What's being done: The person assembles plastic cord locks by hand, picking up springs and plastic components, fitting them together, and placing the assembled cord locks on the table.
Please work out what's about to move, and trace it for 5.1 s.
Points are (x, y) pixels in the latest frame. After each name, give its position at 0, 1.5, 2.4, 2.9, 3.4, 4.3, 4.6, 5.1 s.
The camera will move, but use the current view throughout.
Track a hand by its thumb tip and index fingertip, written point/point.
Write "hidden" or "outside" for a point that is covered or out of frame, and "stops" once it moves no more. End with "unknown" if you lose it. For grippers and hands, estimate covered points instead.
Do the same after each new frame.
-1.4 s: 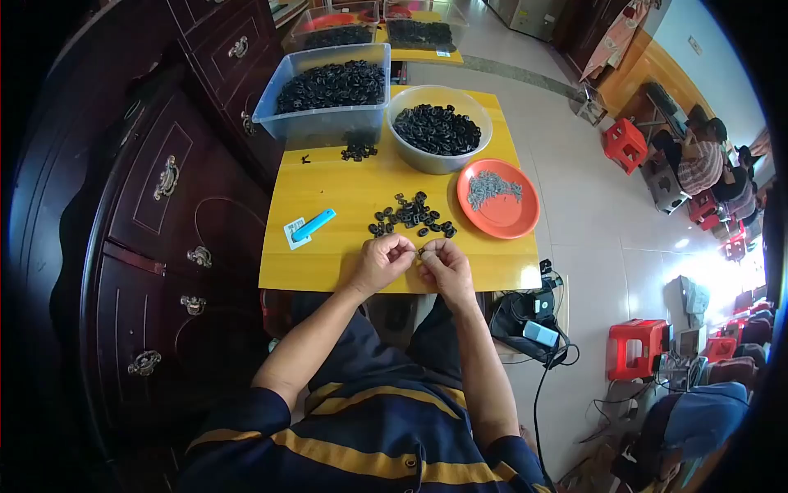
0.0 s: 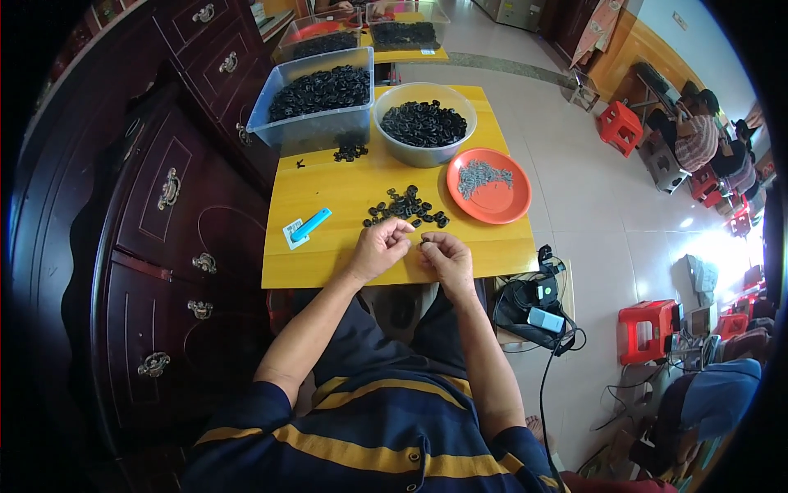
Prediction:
black plastic cord lock: (424, 243) (443, 236) stops
left hand: (408, 240)/(410, 235) (409, 229)/(415, 221) (415, 236)/(408, 233) (419, 239)/(418, 232) (431, 230)/(426, 227) (441, 232)/(441, 231) (441, 230)/(439, 231) (408, 228)/(410, 216)
right hand: (425, 243)/(423, 238) (446, 237)/(444, 232) (443, 238)/(441, 233) (448, 235)/(446, 231) stops

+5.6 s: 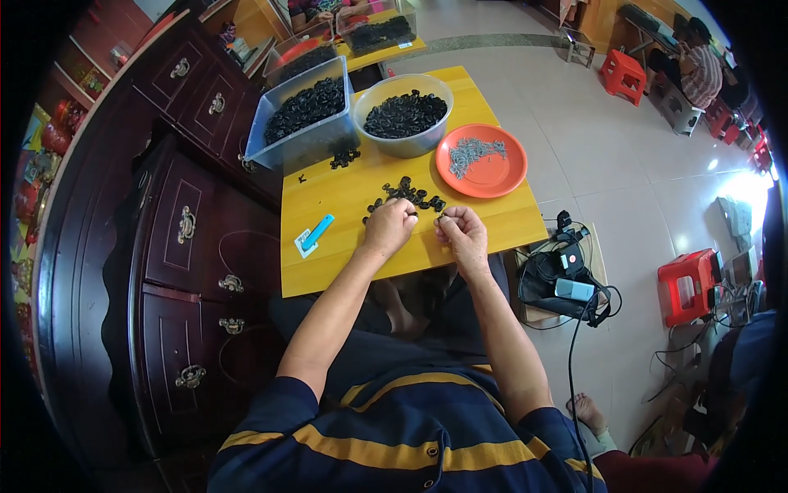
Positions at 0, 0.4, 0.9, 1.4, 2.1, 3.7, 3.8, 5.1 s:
black plastic cord lock: (440, 216) (440, 218) (439, 217) (436, 218) (437, 219) (505, 215) stops
left hand: (414, 217)/(412, 212) (418, 220)/(416, 211) (427, 219)/(432, 206) (431, 224)/(437, 211) (440, 227)/(436, 206) (412, 227)/(405, 207) (410, 225)/(404, 208) (459, 170)/(458, 170)
right hand: (443, 217)/(445, 212) (443, 217)/(444, 213) (442, 218)/(441, 213) (439, 220)/(438, 216) (447, 218)/(443, 221) (519, 211)/(523, 212) (508, 208)/(510, 208) (436, 227)/(436, 226)

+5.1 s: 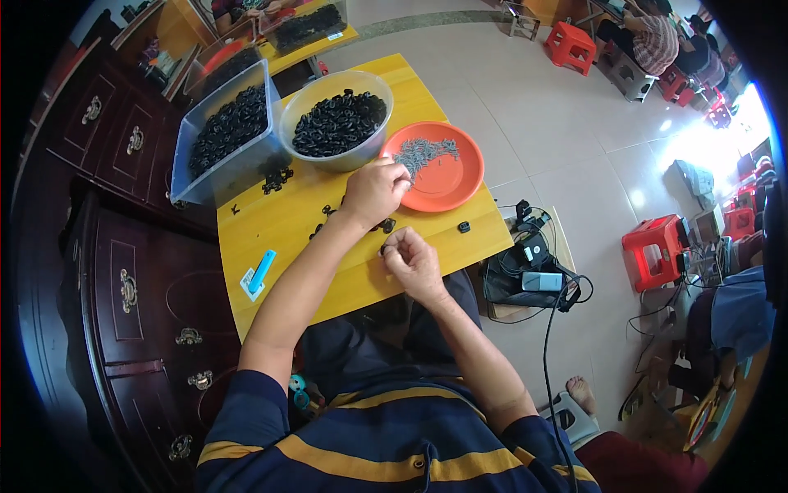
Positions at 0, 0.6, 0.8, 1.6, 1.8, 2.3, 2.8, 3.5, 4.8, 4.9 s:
left hand: (406, 181)/(404, 180) (421, 173)/(418, 170) (427, 174)/(426, 168) (349, 247)/(356, 243) (355, 239)/(360, 232) (371, 244)/(371, 231) (373, 245)/(375, 231) (376, 232)/(375, 224) (371, 253)/(373, 239) (371, 254)/(372, 239)
right hand: (388, 249)/(388, 248) (384, 246)/(380, 242) (386, 244)/(383, 245) (390, 248)/(383, 239) (389, 242)/(386, 230) (387, 246)/(387, 242) (388, 246)/(387, 243) (395, 242)/(395, 235) (390, 246)/(388, 243) (390, 246)/(389, 242)

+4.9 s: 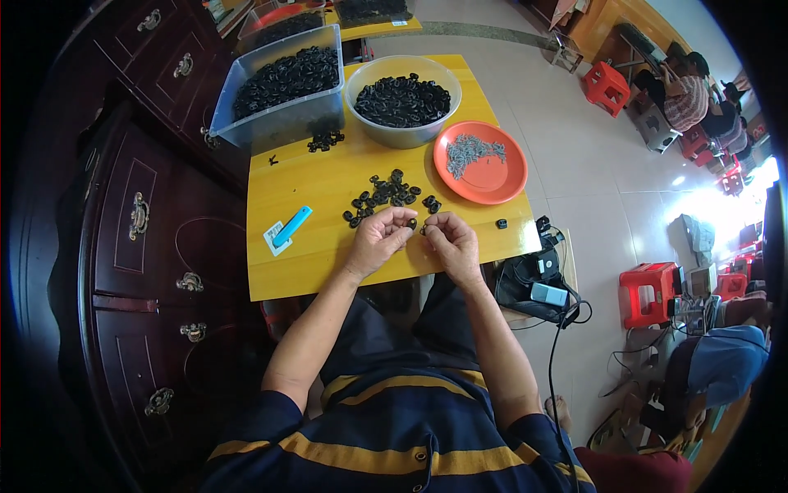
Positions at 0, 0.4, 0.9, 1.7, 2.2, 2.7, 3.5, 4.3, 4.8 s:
black plastic cord lock: (424, 229) (435, 223) (446, 215) (427, 225) (426, 228) (424, 228) (420, 227) (426, 234) (428, 234)
black plastic cord lock housing: (411, 223) (416, 228) (414, 224) (410, 219) (413, 222) (413, 223) (416, 227) (424, 233) (426, 233)
left hand: (410, 230)/(415, 217) (418, 230)/(414, 223) (449, 257)/(444, 256) (412, 227)/(414, 212) (415, 232)/(417, 214) (415, 233)/(416, 215) (419, 235)/(421, 219) (428, 239)/(430, 221) (430, 239)/(434, 224)
right hand: (429, 227)/(428, 224) (437, 222)/(436, 218) (453, 214)/(454, 211) (431, 223)/(430, 221) (428, 225)/(427, 225) (428, 225)/(427, 226) (426, 227)/(424, 226) (435, 226)/(429, 232) (438, 228)/(433, 235)

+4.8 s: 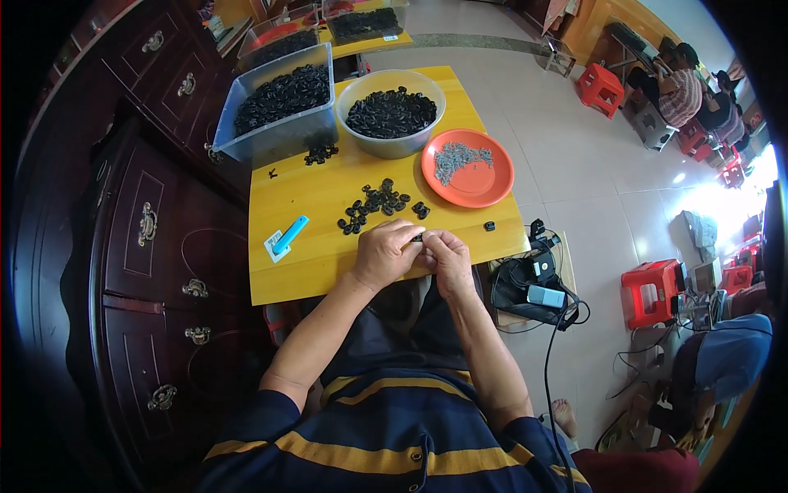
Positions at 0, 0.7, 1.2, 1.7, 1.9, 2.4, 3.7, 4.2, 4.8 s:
black plastic cord lock: (417, 238) (498, 224) stops
left hand: (420, 243)/(423, 229) (421, 222)/(418, 202) (418, 218)/(412, 214) (412, 219)/(405, 219) (423, 217)/(420, 219) (447, 214)/(450, 214) (438, 207)/(434, 206) (414, 246)/(420, 231) (406, 250)/(409, 229)
right hand: (428, 233)/(423, 240) (491, 224)/(495, 227) (445, 232)/(450, 231) (425, 230)/(427, 228) (435, 220)/(428, 228) (456, 221)/(456, 220) (439, 229)/(433, 234) (419, 239)/(415, 250) (414, 243)/(412, 256)

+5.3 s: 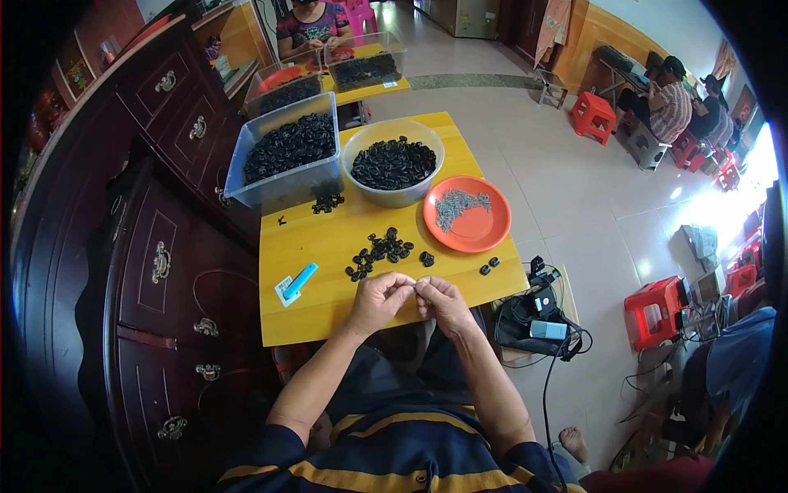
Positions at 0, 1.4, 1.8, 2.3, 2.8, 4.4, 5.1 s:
right hand: (419, 282)/(417, 291) (428, 268)/(425, 273) (424, 274)/(422, 276) (421, 278)/(420, 278) stops

